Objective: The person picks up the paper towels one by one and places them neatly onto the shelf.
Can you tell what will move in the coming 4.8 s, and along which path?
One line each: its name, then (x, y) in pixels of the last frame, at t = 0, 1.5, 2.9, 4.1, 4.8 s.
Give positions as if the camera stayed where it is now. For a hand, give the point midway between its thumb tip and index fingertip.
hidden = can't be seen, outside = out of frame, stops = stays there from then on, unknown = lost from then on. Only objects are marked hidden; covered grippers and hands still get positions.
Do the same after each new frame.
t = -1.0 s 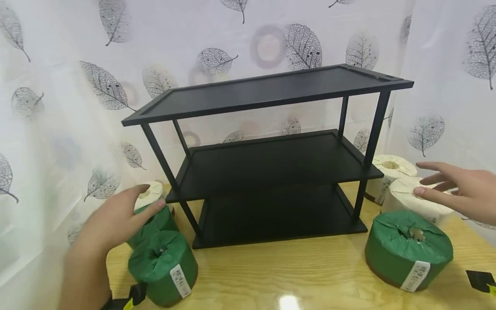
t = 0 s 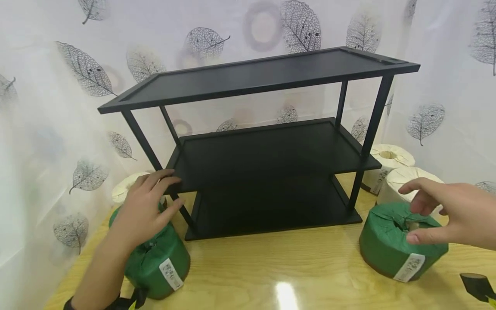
green-wrapped paper roll: (401, 242) (396, 243) (389, 243) (386, 241) (353, 224)
right hand: (404, 216) (377, 237) (373, 240) (372, 234) (359, 222)

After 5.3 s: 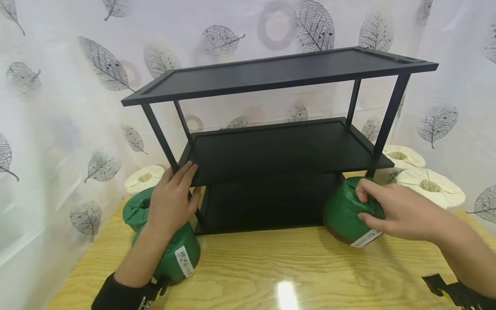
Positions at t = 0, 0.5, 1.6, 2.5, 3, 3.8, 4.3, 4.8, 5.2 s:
green-wrapped paper roll: (354, 212) (348, 215) (332, 204) (327, 198) (324, 192) stops
right hand: (361, 213) (352, 214) (327, 200) (313, 187) (309, 179) (309, 170) (323, 173) stops

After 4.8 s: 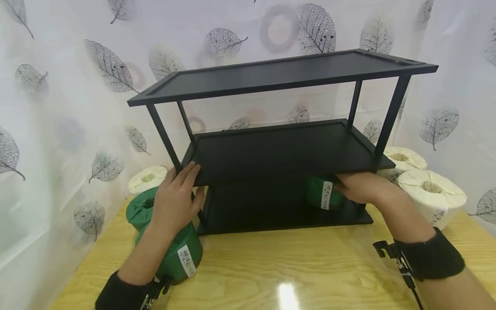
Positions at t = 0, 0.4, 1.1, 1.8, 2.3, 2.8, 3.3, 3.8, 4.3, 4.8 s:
right hand: (326, 174) (327, 176) (325, 176) (325, 176) (326, 174) (326, 176) (326, 173) (326, 174) (325, 175) (337, 172)

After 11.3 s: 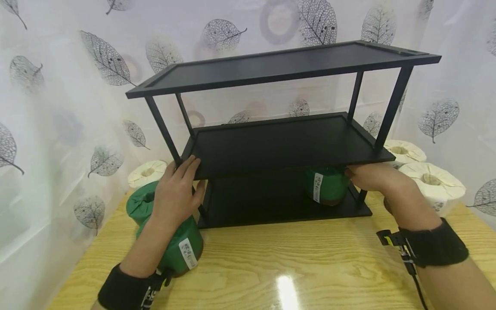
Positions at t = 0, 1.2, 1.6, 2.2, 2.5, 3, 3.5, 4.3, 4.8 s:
right hand: (338, 162) (337, 161) (335, 160) (336, 161) (336, 161) (332, 164) (328, 162) (336, 166) (335, 171)

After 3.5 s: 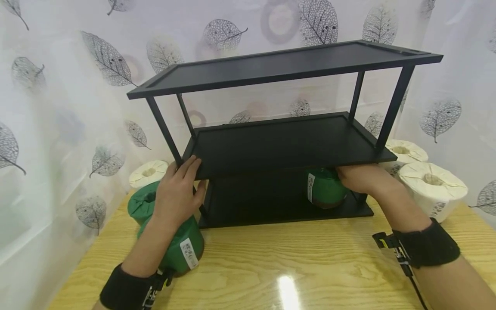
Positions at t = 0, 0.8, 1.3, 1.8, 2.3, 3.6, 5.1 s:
right hand: (328, 162) (337, 166) (336, 171) (333, 171) (331, 170) (327, 170) (326, 170)

